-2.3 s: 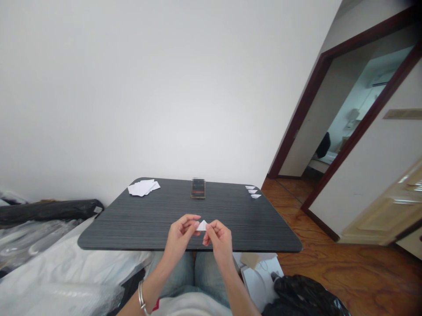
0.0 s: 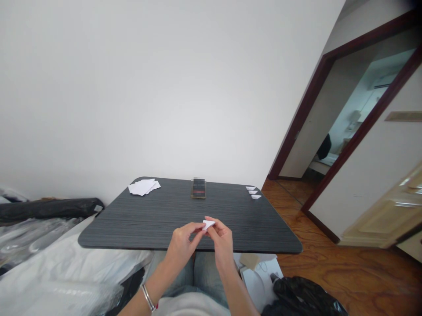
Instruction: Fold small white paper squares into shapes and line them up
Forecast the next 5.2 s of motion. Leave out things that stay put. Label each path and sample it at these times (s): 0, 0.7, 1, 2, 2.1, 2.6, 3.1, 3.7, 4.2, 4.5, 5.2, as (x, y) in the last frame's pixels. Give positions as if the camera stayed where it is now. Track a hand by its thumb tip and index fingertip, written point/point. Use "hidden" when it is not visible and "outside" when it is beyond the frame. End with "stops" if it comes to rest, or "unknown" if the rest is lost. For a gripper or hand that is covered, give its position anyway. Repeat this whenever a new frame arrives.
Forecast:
small folded white paper: (208, 225) (204, 225) (202, 227) (203, 225) (203, 225) (202, 226) (202, 227) (201, 231) stops
left hand: (203, 232)/(207, 227) (203, 231)/(205, 223) (202, 229)/(204, 222) (204, 229)/(200, 224) (204, 230)/(200, 225) (205, 230)/(199, 220) (203, 226)/(203, 227) (202, 227)/(202, 230) stops
right hand: (208, 225)/(206, 218) (205, 227)/(204, 224) (206, 228)/(203, 227) (209, 227)/(205, 231) (211, 226)/(206, 229) (204, 228)/(207, 224) (204, 228)/(206, 225) (203, 227)/(201, 228) (202, 229)/(201, 230) stops

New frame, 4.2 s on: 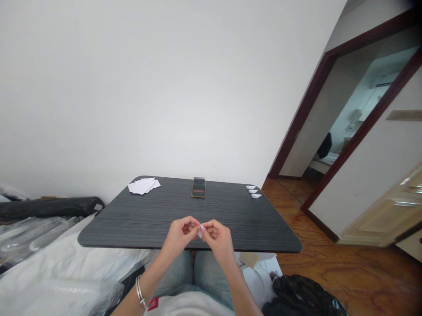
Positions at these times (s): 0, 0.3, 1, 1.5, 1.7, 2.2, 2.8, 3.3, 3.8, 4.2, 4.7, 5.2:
left hand: (202, 227)/(201, 229) (202, 228)/(200, 230) (202, 228)/(199, 229) (197, 221)/(195, 222) (196, 221)/(194, 222) (204, 235)/(202, 229) (201, 232)/(197, 234) (201, 227)/(195, 227) (201, 225)/(196, 220) (202, 226)/(198, 221) stops
right hand: (201, 228)/(200, 229) (201, 229)/(201, 231) (203, 230)/(202, 231) (210, 223)/(210, 224) (213, 222)/(212, 224) (211, 224)/(211, 223) (205, 233)/(207, 234) (204, 229)/(207, 231) (202, 228)/(206, 225) (202, 227)/(205, 224) (203, 226)/(205, 224) (208, 222)/(205, 221)

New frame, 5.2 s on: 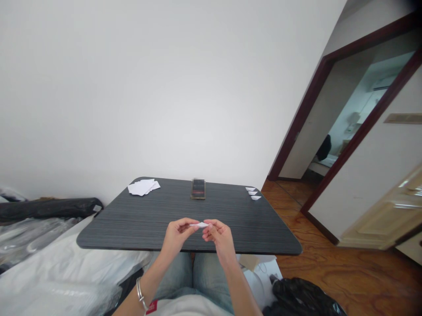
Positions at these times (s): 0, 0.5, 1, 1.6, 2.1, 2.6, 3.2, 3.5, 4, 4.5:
left hand: (199, 227)/(200, 224) (199, 228)/(201, 226) (203, 230)/(206, 227) (203, 230)/(208, 228) (202, 231)/(206, 229) (202, 229)/(205, 226) (202, 228)/(203, 231) (201, 228)/(201, 233) (201, 227)/(201, 233) (201, 228)/(205, 220)
right hand: (208, 224)/(205, 223) (206, 226)/(205, 222) (205, 227)/(208, 218) (204, 228)/(207, 212) (205, 229)/(208, 210) (205, 229)/(207, 213) (204, 228)/(204, 214) (202, 227)/(202, 216) stops

